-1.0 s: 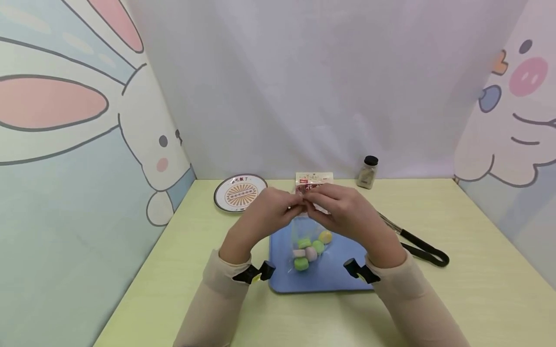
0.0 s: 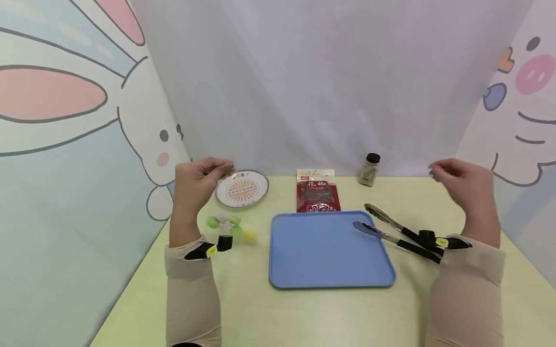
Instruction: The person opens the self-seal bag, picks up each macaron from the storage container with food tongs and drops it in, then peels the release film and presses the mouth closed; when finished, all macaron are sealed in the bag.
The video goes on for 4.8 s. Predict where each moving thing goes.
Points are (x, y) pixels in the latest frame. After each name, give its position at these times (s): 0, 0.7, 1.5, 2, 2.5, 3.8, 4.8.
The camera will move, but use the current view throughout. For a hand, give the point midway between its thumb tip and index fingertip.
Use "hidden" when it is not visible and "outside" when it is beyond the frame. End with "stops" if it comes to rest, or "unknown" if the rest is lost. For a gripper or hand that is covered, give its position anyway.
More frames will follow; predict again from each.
clear self-seal bag of macarons: (232, 212) (268, 213) (301, 222) (300, 216) (302, 214) (314, 214) hidden
thin clear release film strip: (428, 174) (342, 224) hidden hidden hidden hidden hidden
left hand: (230, 165) (260, 171) (290, 173) (285, 173) (284, 173) (277, 187) unknown
right hand: (426, 168) (352, 225) (347, 187) (332, 193) (341, 180) (352, 181) unknown

